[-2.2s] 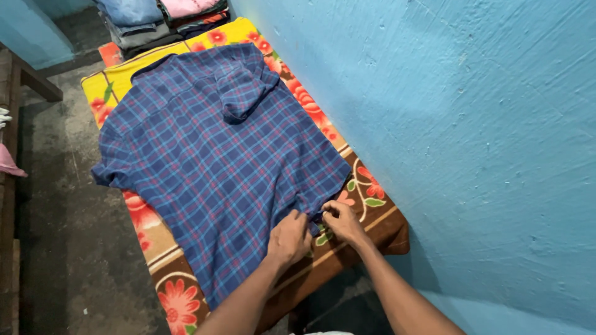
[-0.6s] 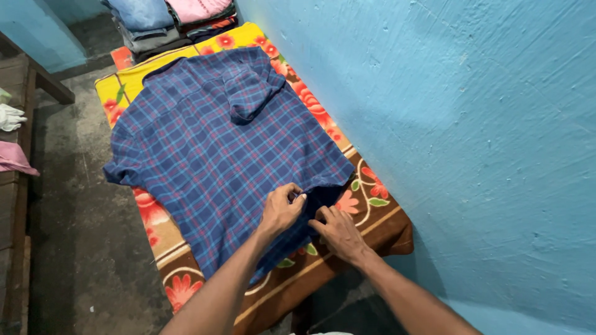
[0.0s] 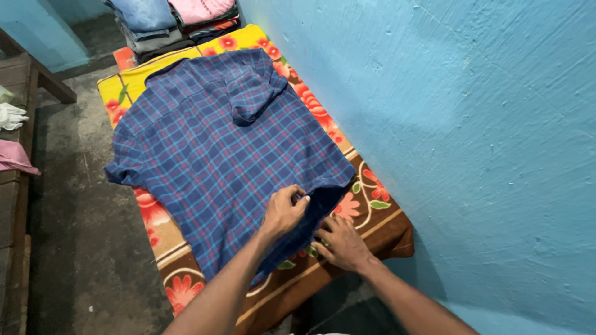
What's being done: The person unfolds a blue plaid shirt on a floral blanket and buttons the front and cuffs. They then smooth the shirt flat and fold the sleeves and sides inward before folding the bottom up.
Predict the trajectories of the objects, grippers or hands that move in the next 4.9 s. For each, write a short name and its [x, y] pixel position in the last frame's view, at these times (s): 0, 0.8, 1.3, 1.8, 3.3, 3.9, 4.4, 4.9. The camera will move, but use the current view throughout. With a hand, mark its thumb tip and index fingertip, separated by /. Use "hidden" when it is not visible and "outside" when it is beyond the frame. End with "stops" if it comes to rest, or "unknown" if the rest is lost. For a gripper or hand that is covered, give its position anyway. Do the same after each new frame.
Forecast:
blue plaid shirt: [229, 162] [235, 163] [233, 163] [235, 163] [211, 144] [200, 127] [228, 137] [216, 117]
left hand: [306, 197]/[302, 195] [234, 232]/[231, 232] [220, 289]/[197, 284] [226, 285]/[230, 289] [119, 161]/[126, 163] [117, 127]/[115, 129] [128, 140]/[135, 139] [132, 69]/[135, 72]
right hand: [317, 241]/[317, 231] [346, 168]/[354, 168] [353, 156]/[365, 150] [290, 241]/[294, 234] [276, 235]/[278, 247] [251, 259]/[251, 263] [284, 256]/[283, 278] [257, 128]/[264, 133]

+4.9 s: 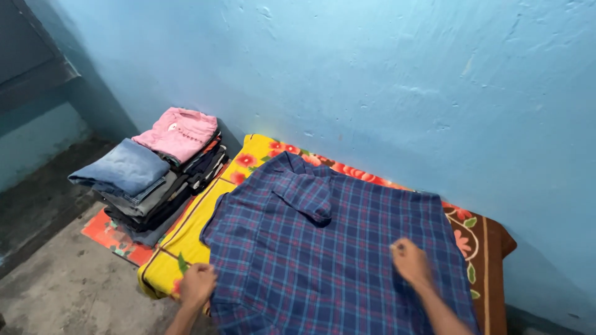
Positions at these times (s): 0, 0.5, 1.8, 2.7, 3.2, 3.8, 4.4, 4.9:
blue plaid shirt: [335, 261] [322, 245] [325, 240] [331, 241] [324, 253] [324, 253] [326, 258] [331, 255]
left hand: [212, 268]/[211, 270] [262, 238]/[261, 232] [264, 199]/[267, 205] [274, 160]/[272, 163] [289, 174]/[284, 160] [311, 265]/[312, 234] [314, 239]/[311, 229] [289, 242]/[303, 227]
right hand: [393, 247]/[396, 246] [275, 204]/[274, 200] [311, 256]/[309, 252] [327, 164]/[332, 172] [325, 194]/[329, 184] [306, 303]/[318, 290] [323, 299]/[310, 283] [333, 278]/[337, 265]

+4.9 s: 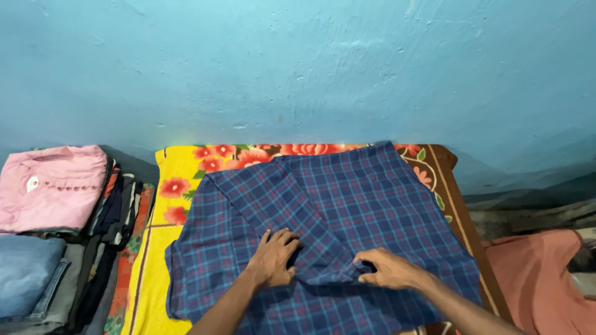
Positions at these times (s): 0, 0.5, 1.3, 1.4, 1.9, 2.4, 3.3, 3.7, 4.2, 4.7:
blue plaid shirt: [321, 242] [319, 236] [313, 237] [313, 237] [313, 237] [313, 237] [319, 219] [316, 222] [315, 236] [312, 265]
left hand: [296, 266]/[300, 242] [270, 196]/[262, 188] [284, 157]/[265, 142] [292, 161]/[274, 143] [230, 163]/[212, 146] [314, 257]/[312, 231] outside outside outside outside
right hand: [359, 280]/[352, 263] [366, 148]/[364, 142] [340, 147]/[342, 142] [316, 164]/[316, 155] [331, 184]/[331, 166] [345, 255]/[349, 234] outside outside outside outside

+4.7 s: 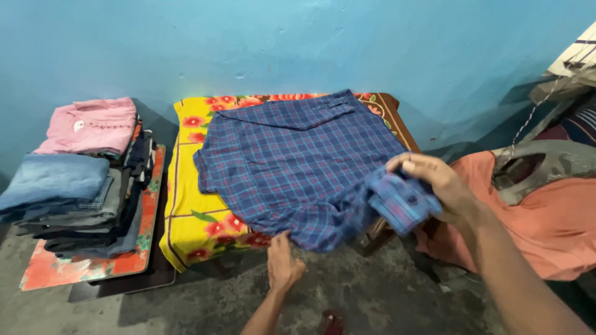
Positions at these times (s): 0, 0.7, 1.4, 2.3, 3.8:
left hand: [292, 255]/[282, 235] [273, 195]/[270, 199] [266, 215]/[263, 216] [269, 215]/[267, 220] [258, 104]/[248, 102]
right hand: [404, 173]/[389, 170] [310, 82]/[305, 71] [323, 191]/[322, 189] [323, 184]/[334, 187] [315, 124]/[314, 129]

